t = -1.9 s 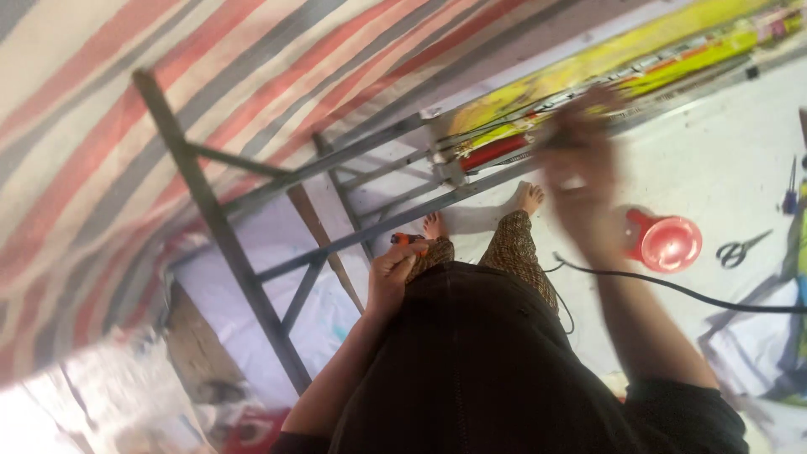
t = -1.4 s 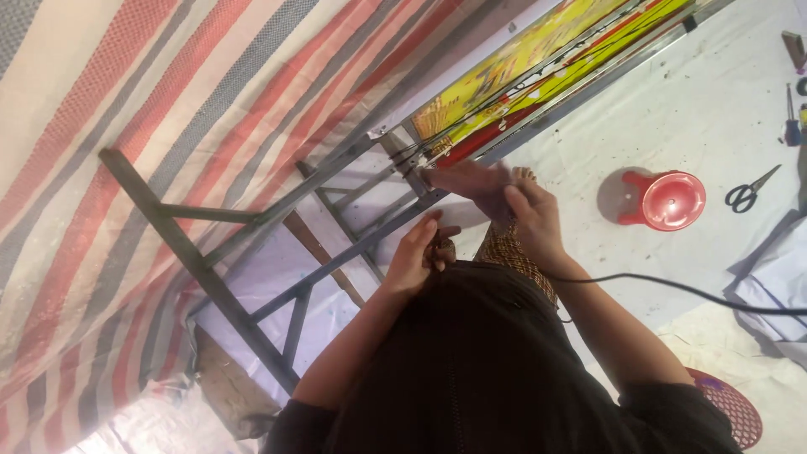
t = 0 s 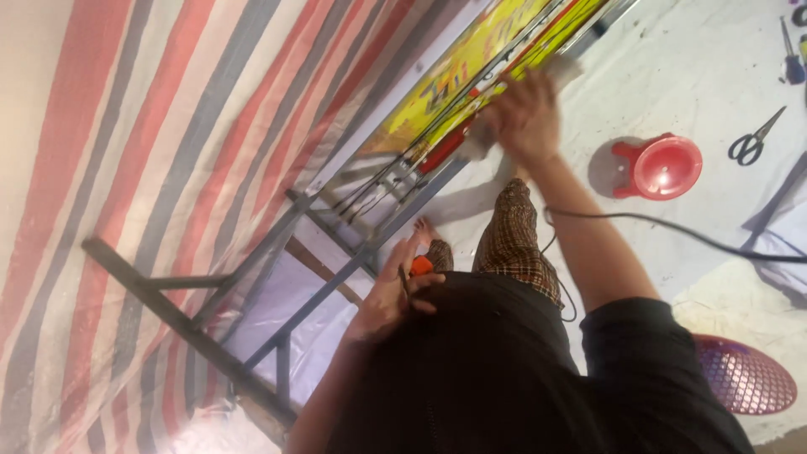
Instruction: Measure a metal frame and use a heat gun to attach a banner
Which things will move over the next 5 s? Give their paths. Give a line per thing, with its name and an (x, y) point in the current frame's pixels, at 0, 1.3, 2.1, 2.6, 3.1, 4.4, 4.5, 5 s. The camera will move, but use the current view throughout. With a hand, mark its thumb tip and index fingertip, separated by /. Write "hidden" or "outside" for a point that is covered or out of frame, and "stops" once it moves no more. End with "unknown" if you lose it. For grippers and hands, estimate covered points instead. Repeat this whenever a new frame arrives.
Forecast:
gray cloth rag: (504, 113) (439, 135) (332, 212) (344, 216) (344, 216) (305, 220) (315, 212) (429, 98)
orange tape measure with black strap: (420, 266) (395, 217) (368, 292) (341, 278) (489, 209) (534, 197) (539, 190) (526, 209)
left hand: (398, 313)/(407, 241) (388, 240)/(363, 237) (371, 306)/(349, 304) (393, 293)/(349, 270) (395, 222)/(371, 203) (307, 233)/(299, 234) (324, 221)/(308, 217) (427, 121)/(414, 94)
right hand: (485, 101)/(491, 101) (423, 144)/(411, 114) (337, 212)/(332, 206) (394, 296)/(371, 272) (491, 218)/(506, 215) (553, 207)/(551, 224) (555, 203)/(551, 221) (553, 228)/(549, 243)

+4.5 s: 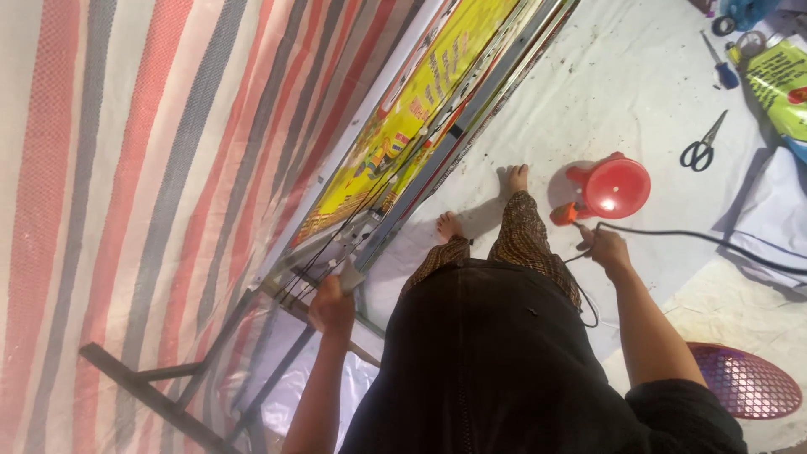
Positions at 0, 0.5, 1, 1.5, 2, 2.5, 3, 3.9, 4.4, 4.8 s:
gray cloth rag: (348, 275) (443, 153) (450, 137) (447, 150) (459, 108) (478, 76) (480, 44) (476, 75) (444, 124) (399, 204)
orange tape measure with black strap: (564, 214) (553, 235) (589, 294) (575, 256) (586, 281) (550, 310) (535, 309) (536, 318) (550, 327) (531, 350)
left hand: (359, 282)/(342, 281) (444, 173)/(427, 150) (459, 154)/(437, 142) (441, 167)/(437, 141) (464, 116)/(452, 100) (479, 82)/(464, 73) (490, 55)/(470, 43) (478, 91)/(459, 67) (449, 140)/(432, 131) (409, 213)/(394, 196)
right hand: (582, 225)/(581, 243) (585, 251)/(582, 266) (599, 289)/(596, 299) (590, 270)/(584, 283) (594, 299)/(586, 311) (567, 333)/(560, 344) (549, 343)/(538, 355) (551, 349)/(540, 362) (553, 347)/(543, 356) (546, 360)/(538, 368)

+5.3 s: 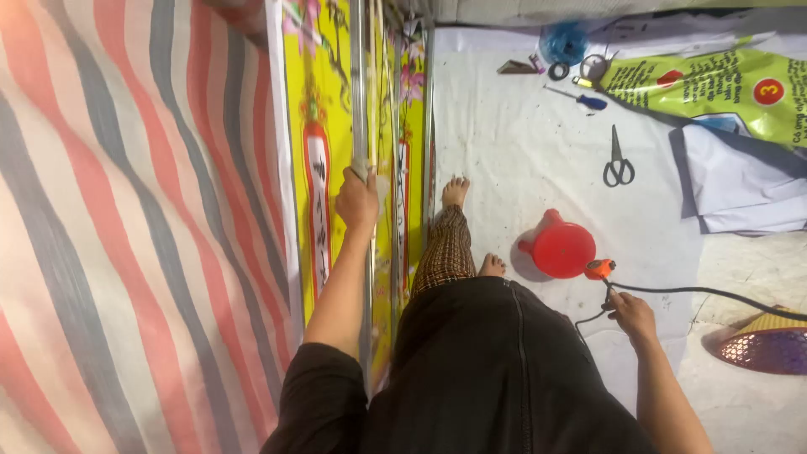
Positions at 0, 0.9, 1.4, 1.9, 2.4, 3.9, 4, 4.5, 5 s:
gray cloth rag: (366, 174) (361, 118) (309, 104) (289, 104) (325, 176) (347, 285) (351, 290) (337, 311) (337, 420)
orange tape measure with black strap: (600, 269) (587, 328) (562, 332) (568, 327) (568, 276) (556, 179) (562, 172) (557, 156) (520, 160)
left hand: (373, 171)/(356, 175) (349, 93)/(337, 104) (294, 66)/(285, 66) (274, 83)/(240, 68) (327, 169)/(290, 158) (370, 290)/(352, 282) (374, 298)/(356, 289) (365, 295)/(347, 300) (320, 428)/(334, 407)
right hand: (608, 292)/(606, 303) (607, 366)/(600, 381) (587, 367)/(580, 381) (591, 359)/(583, 368) (594, 308)/(591, 324) (580, 171)/(591, 182) (580, 174)/(591, 182) (582, 157)/(592, 160) (544, 159)/(568, 160)

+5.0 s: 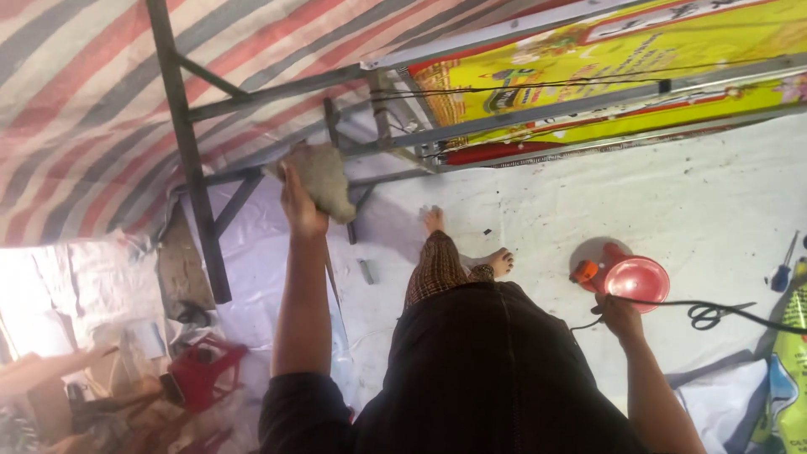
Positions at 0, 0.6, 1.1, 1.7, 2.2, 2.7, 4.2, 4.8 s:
gray cloth rag: (322, 177) (367, 175) (406, 187) (419, 190) (384, 201) stops
orange tape measure with black strap: (584, 272) (571, 278) (579, 281) (551, 350) (548, 366) (569, 377) (624, 343) outside
left hand: (285, 151)/(297, 157) (363, 153)/(324, 138) (391, 200)/(390, 178) (389, 203)/(386, 155) (480, 214)/(488, 172) (539, 170)/(551, 126) (547, 95)/(544, 69) (765, 261)/(804, 233)
right hand: (595, 295)/(594, 313) (596, 298)/(593, 311) (587, 307)/(584, 322) (558, 374)/(543, 385) (550, 391)/(535, 395) (568, 387)/(552, 395) (637, 359)/(622, 366) (806, 269)/(792, 266)

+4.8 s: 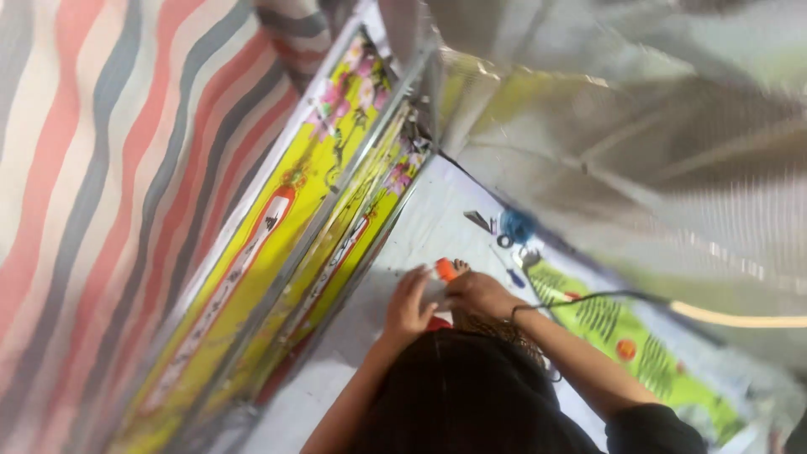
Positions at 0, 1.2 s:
orange tape measure with black strap: (446, 269) (351, 394)
left hand: (435, 306)/(429, 274) (323, 453)/(305, 441)
right hand: (446, 302)/(446, 298) (356, 410)/(345, 394)

